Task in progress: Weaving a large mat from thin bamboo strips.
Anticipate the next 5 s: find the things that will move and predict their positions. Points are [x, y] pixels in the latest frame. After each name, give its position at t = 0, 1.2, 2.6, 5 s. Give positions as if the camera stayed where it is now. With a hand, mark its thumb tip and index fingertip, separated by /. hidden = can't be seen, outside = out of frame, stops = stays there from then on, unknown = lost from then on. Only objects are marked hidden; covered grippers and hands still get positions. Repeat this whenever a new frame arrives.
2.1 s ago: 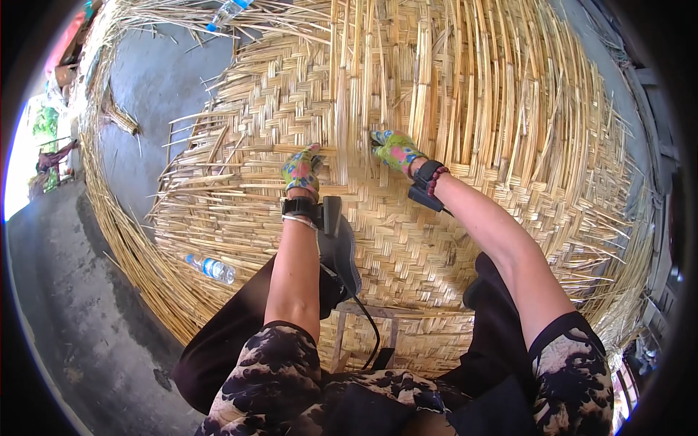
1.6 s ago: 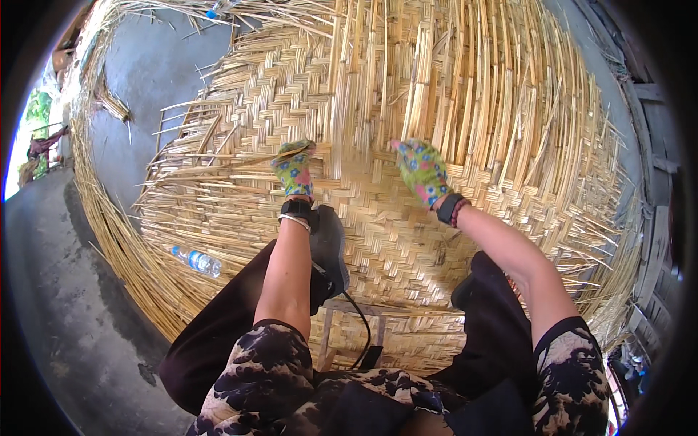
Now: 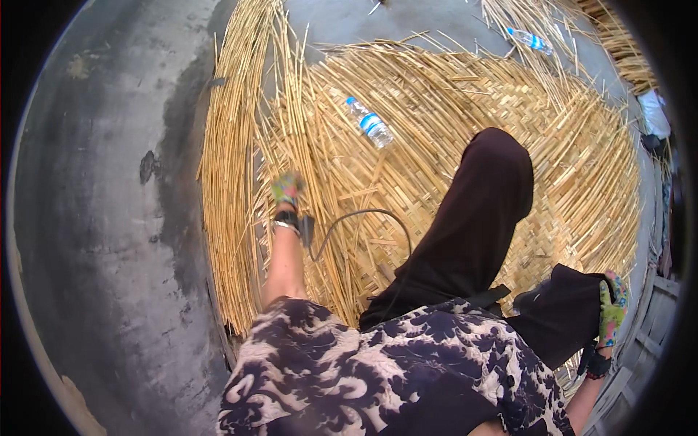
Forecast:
long flat bamboo strip: hidden [328, 185] [322, 116] [555, 255]
left hand: [303, 178]/[298, 175] [340, 231]/[335, 230] [332, 171]/[333, 159] [459, 90]/[453, 80]
right hand: [606, 287]/[610, 275] [609, 267]/[611, 261] [600, 254]/[603, 242] [564, 255]/[563, 257]

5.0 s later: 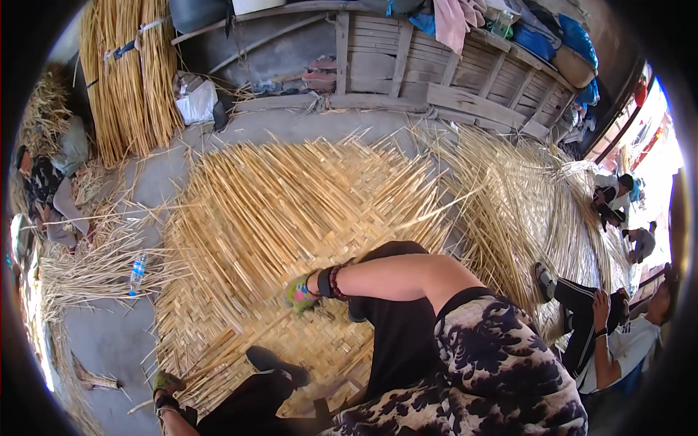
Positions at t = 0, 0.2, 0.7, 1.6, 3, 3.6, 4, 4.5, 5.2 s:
long flat bamboo strip: [311, 296] [288, 264] [224, 261] [204, 273] [208, 278] [206, 285] [207, 290] [199, 286] [194, 285]
left hand: [185, 386]/[178, 386] [189, 365]/[183, 368] [220, 295]/[216, 286] [156, 296]/[157, 290] [182, 295]/[177, 301] [185, 293]/[183, 287] [197, 297]/[195, 290] [194, 282]/[196, 282] [162, 288]/[159, 281]
right hand: [300, 312]/[303, 307] [286, 277]/[288, 267] [230, 262]/[229, 259] [228, 267]/[222, 256] [231, 264]/[231, 266] [226, 284]/[218, 279] [226, 292]/[227, 283] [206, 282]/[217, 281] [206, 285]/[216, 284]

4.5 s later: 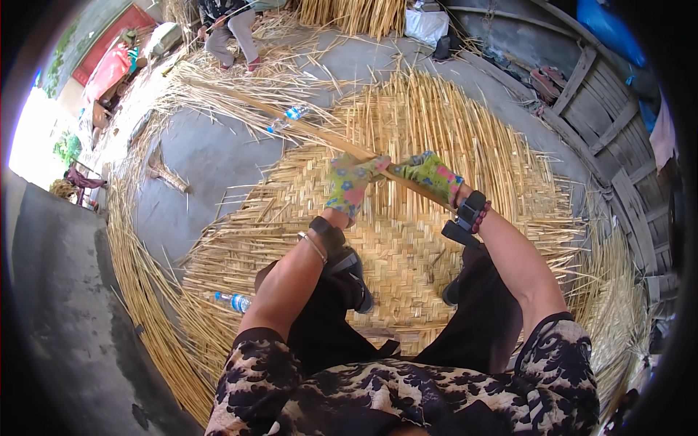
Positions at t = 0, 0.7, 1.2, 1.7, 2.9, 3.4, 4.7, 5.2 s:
long flat bamboo strip: [382, 167] [382, 162] [385, 169] [379, 171] [367, 164] [362, 163] [382, 158] [388, 160]
left hand: [384, 161]/[382, 161] [349, 141]/[348, 134] [362, 150]/[357, 145] [365, 157]/[365, 155] [322, 139]/[325, 138] [312, 134]/[314, 134] [369, 146]/[371, 148] [365, 146]/[366, 143]
right hand: [394, 169]/[398, 175] [395, 172]/[398, 178] [401, 180]/[397, 174] [387, 172]/[386, 174] [398, 179]/[393, 173] [392, 179]/[389, 174] [391, 162]/[390, 159] [398, 164]/[394, 166]

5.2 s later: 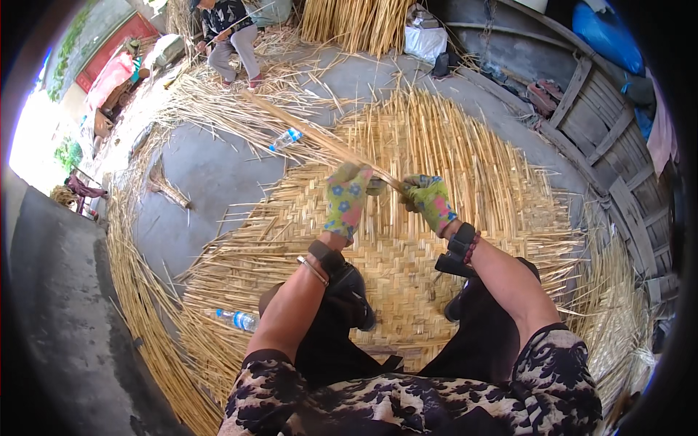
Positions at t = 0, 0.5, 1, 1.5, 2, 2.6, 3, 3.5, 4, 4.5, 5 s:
long flat bamboo strip: [393, 182] [395, 197] [398, 200] [391, 185] [378, 187] [381, 184] [378, 184] [376, 189] [367, 196] [369, 205] [388, 188]
left hand: [371, 169]/[372, 166] [368, 176]/[365, 165] [382, 179]/[378, 174] [377, 186]/[376, 178] [364, 172]/[362, 165] [364, 183]/[363, 177] [344, 163]/[336, 155] [336, 164]/[331, 155] [312, 155]/[302, 142] [288, 152]/[276, 141] [363, 171]/[364, 164]
right hand: [402, 186]/[398, 188] [406, 202]/[389, 210] [394, 193]/[387, 191] [390, 194]/[385, 186] [384, 198]/[379, 194] [389, 193]/[382, 194] [387, 191]/[383, 191] [392, 200]/[389, 199] [386, 209]/[383, 210] [390, 222]/[380, 211] [396, 197]/[395, 193]

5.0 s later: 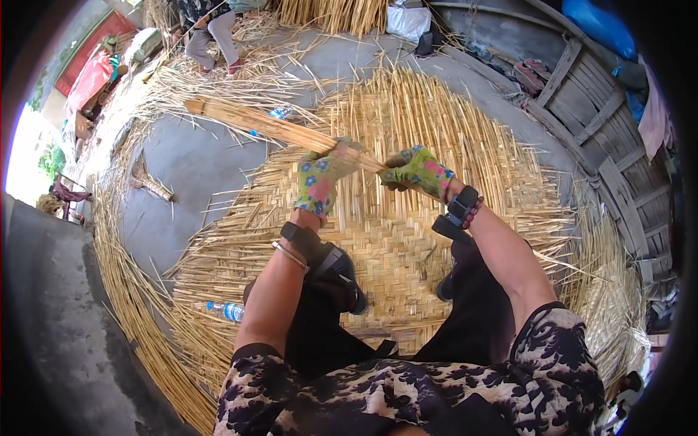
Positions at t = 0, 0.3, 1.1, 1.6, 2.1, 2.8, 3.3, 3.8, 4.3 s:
left hand: [347, 149]/[348, 142] [383, 166]/[385, 160] [329, 142]/[326, 133] [354, 143]/[351, 139] [386, 163]/[383, 151] [349, 144]/[341, 134] [383, 161]/[372, 144] [354, 146]/[354, 142] [369, 162]/[363, 149]
right hand: [383, 175]/[381, 171] [388, 178]/[379, 166] [399, 175]/[398, 175] [412, 178]/[412, 171] [401, 172]/[395, 166] [406, 180]/[409, 169] [398, 179]/[394, 173] [397, 184]/[401, 172] [397, 182]/[397, 183]

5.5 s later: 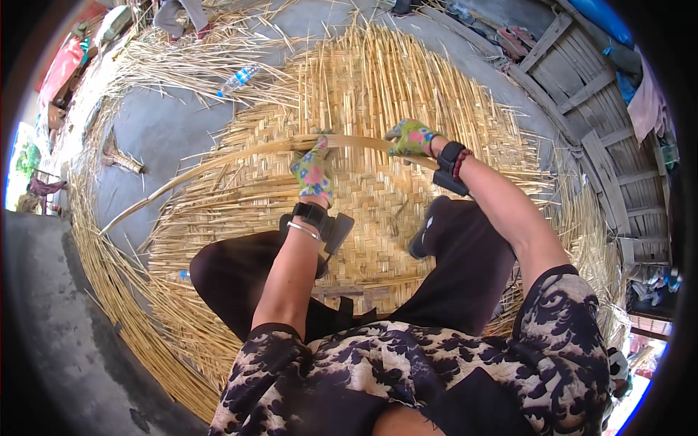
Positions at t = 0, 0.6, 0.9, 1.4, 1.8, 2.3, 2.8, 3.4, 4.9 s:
long flat bamboo strip: [356, 142] [366, 159] [404, 132] [397, 124] [396, 120] [393, 117] [382, 108] [372, 144] [350, 157]
left hand: [324, 135]/[323, 131] [305, 98]/[303, 94] [346, 126]/[342, 130] [335, 157]/[329, 151] [345, 159]/[341, 160] [338, 151]/[338, 155] [353, 147]/[357, 145] [342, 118]/[344, 117] [314, 157]/[312, 156]
right hand: [386, 148]/[388, 143] [407, 161]/[398, 158] [399, 152]/[396, 152] [392, 141]/[389, 142] [388, 141]/[387, 143] [394, 143]/[388, 146] [401, 152]/[391, 153] [391, 160]/[392, 161] [401, 157]/[405, 158]

